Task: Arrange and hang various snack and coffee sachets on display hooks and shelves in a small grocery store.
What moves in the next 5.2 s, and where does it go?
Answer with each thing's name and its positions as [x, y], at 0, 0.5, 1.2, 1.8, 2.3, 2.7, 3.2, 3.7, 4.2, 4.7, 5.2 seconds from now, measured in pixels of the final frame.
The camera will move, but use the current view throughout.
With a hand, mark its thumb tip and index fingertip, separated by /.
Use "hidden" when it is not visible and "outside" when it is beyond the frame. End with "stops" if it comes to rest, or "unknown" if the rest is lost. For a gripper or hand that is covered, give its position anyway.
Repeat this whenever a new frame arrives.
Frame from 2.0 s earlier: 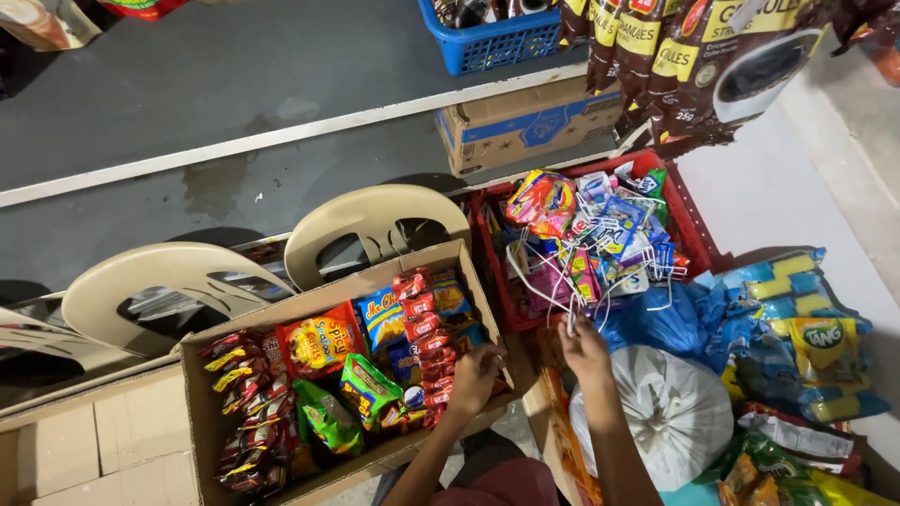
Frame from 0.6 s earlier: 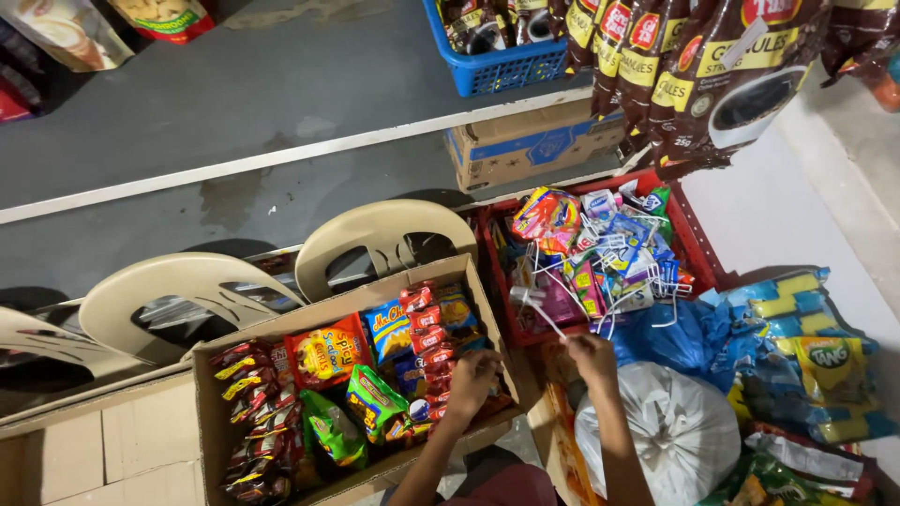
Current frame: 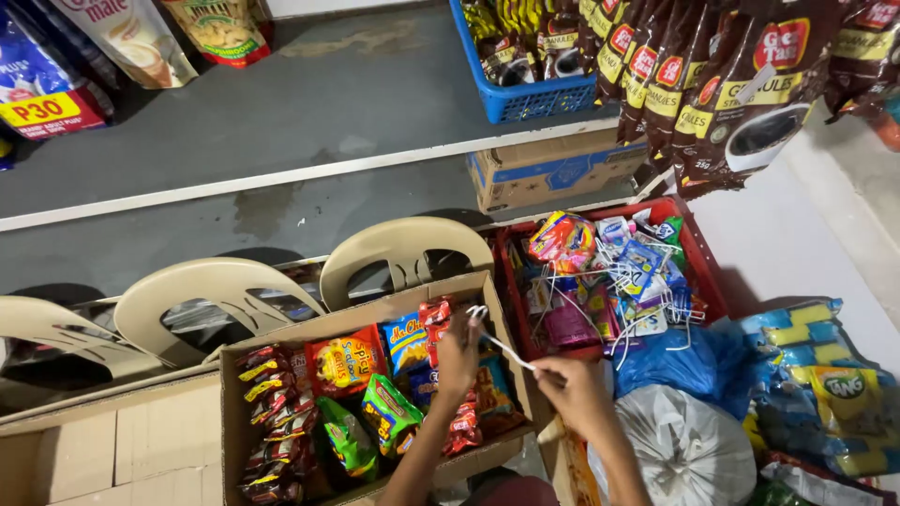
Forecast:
white wire display hook: [501, 344] [497, 317] [584, 270] [525, 248] [542, 307] [544, 313] [553, 306] [572, 311] [583, 313] [596, 313] [579, 315]
white wire display hook: hidden hidden hidden hidden [612, 273] [612, 273] [618, 275] [700, 292] [681, 313] [697, 336] [771, 344]
left hand: [474, 318]/[471, 314] [463, 283]/[471, 284] [517, 162]/[521, 150] [489, 214]/[494, 204] [532, 305]/[544, 311] [545, 308]/[553, 317] [556, 303]/[562, 310] [570, 330]/[566, 310] [577, 306]/[567, 283] [574, 285]/[576, 283] [558, 283]/[562, 284]
right hand: [539, 378]/[532, 363] [549, 338]/[525, 340] [540, 199]/[536, 186] [529, 261]/[521, 254] [557, 332]/[558, 320] [576, 289]/[581, 274] [617, 275]/[617, 271] [655, 302]/[647, 299] [618, 363]/[606, 352] [630, 364]/[617, 355] [667, 364]/[663, 351]

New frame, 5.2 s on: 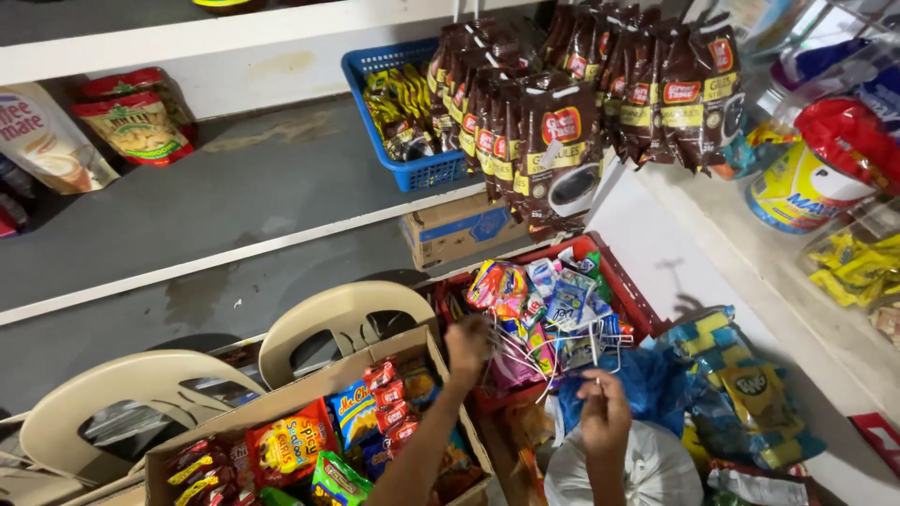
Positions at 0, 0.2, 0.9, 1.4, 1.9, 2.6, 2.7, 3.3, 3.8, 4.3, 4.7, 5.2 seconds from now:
white wire display hook: [512, 351] [486, 366] [442, 349] [395, 259] [341, 116] [337, 49] [347, 67] [349, 74] [345, 71] hidden hidden hidden
white wire display hook: [593, 351] [539, 357] hidden hidden hidden hidden hidden hidden hidden hidden hidden hidden
left hand: [488, 323]/[492, 324] [449, 311]/[458, 316] [404, 279]/[415, 278] [360, 175]/[371, 159] [349, 62]/[353, 71] [337, 41]/[342, 44] [338, 47]/[342, 53] [343, 62]/[345, 60] [338, 54]/[344, 66] [364, 100]/[349, 91] [363, 336]/[362, 326] [370, 473]/[367, 467]
right hand: [592, 386]/[586, 373] [554, 372]/[551, 364] [421, 346]/[418, 311] [399, 219]/[376, 195] [352, 89]/[331, 59] [356, 40]/[344, 36] [354, 50]/[342, 39] [360, 50]/[350, 37] [354, 60]/[338, 40] unknown

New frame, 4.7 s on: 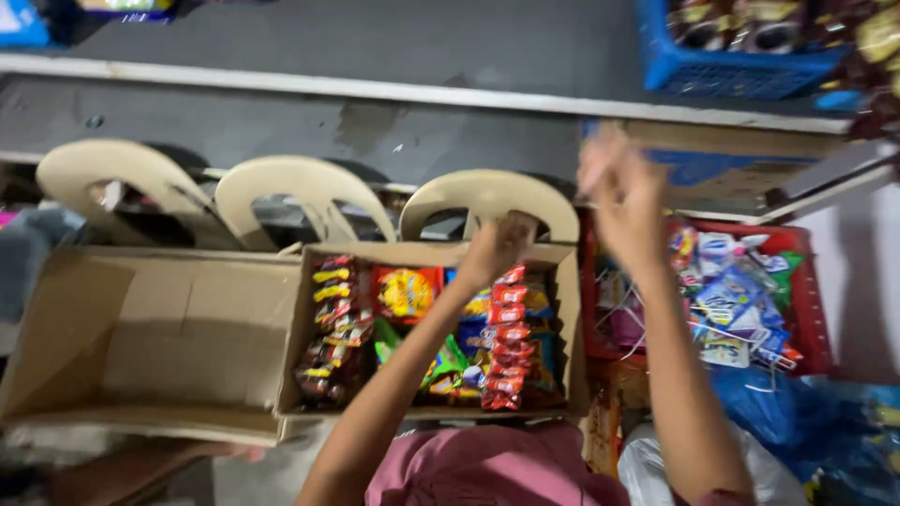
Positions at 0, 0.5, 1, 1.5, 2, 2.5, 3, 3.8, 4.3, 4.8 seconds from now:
red Great Taste coffee sachet: [510, 275] [510, 275] [486, 273] [519, 270] [644, 251] outside outside outside outside outside
left hand: [525, 238]/[527, 228] [465, 352]/[464, 346] [458, 348]/[459, 340] [502, 285]/[485, 258] [594, 240]/[586, 226] outside/[856, 82] outside outside [680, 2]/outside [566, 156]/[567, 155]
right hand: [594, 173]/[590, 171] [503, 274]/[505, 259] [505, 284]/[510, 277] [539, 272]/[540, 266] [633, 232]/[623, 221] outside/[866, 143] outside outside outside [622, 145]/[608, 146]

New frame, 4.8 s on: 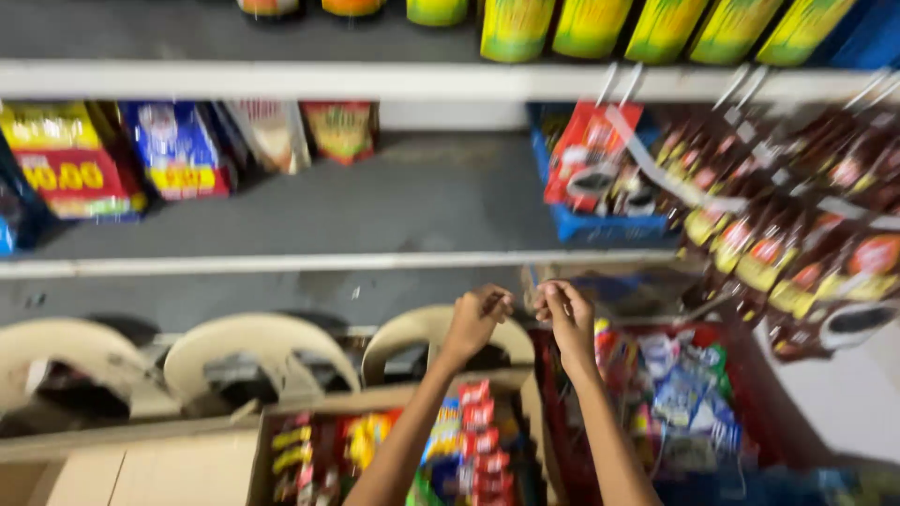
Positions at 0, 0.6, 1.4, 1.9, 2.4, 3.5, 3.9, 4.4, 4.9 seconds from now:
red Great Taste coffee sachet: [475, 394] [475, 394] [476, 409] [459, 418] [467, 411] [516, 399] [548, 415] [552, 417] [650, 369]
left hand: [507, 299]/[508, 297] [459, 437]/[460, 434] [460, 455]/[457, 452] [458, 455]/[457, 453] [459, 455]/[460, 449] [509, 393]/[509, 380] [535, 396]/[527, 399] [536, 393]/[526, 403] [612, 343]/[596, 335]
right hand: [550, 287]/[540, 288] [497, 401]/[505, 393] [478, 415]/[488, 395] [470, 427]/[468, 403] [460, 415]/[464, 408] [532, 393]/[523, 383] [551, 405]/[549, 394] [558, 402]/[553, 391] [641, 348]/[630, 335]

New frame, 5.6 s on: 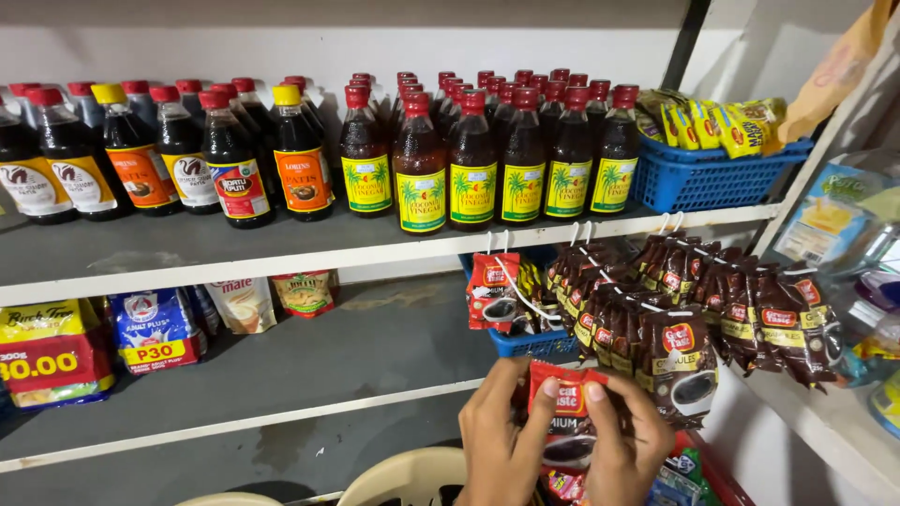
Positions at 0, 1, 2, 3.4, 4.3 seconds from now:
red Great Taste coffee sachet: [565, 415] [552, 364] [504, 295] [513, 310] [513, 310]
left hand: [550, 380]/[535, 369] [529, 311]/[520, 322] [494, 313]/[476, 303] outside outside
right hand: [593, 388]/[594, 378] [575, 318]/[568, 317] [522, 267]/[520, 274] outside outside

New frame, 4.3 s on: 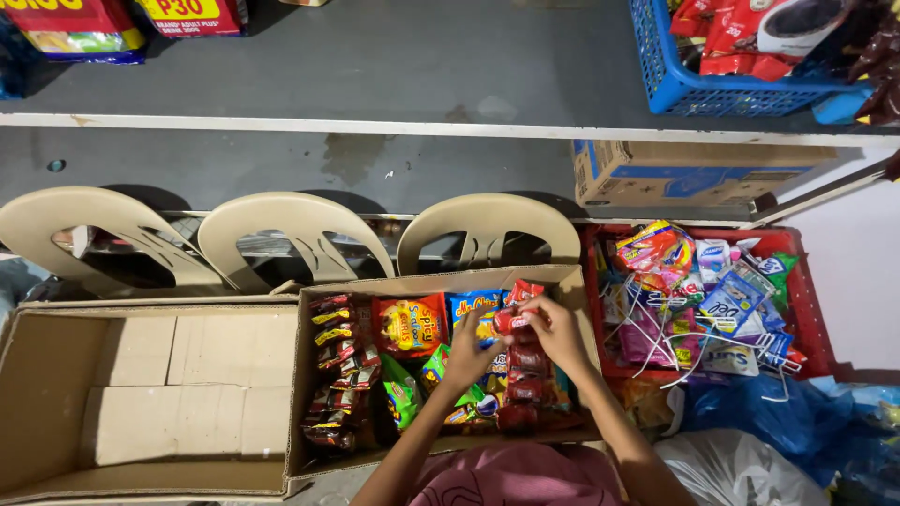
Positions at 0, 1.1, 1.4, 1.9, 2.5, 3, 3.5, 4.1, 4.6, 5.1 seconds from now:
red Great Taste coffee sachet: [512, 322] [551, 323] [550, 322] [588, 310] [734, 247] outside [894, 148] [769, 69] [747, 35] [767, 9]
left hand: [510, 336]/[489, 307] [549, 314]/[553, 306] [540, 301]/[544, 298] [585, 283]/[588, 274] [771, 199]/[728, 215] outside outside outside outside [792, 18]/outside
right hand: [526, 315]/[524, 312] [576, 305]/[569, 298] [573, 303]/[568, 297] [614, 283]/[609, 286] [818, 211]/[807, 214] outside outside outside outside [801, 33]/[824, 6]

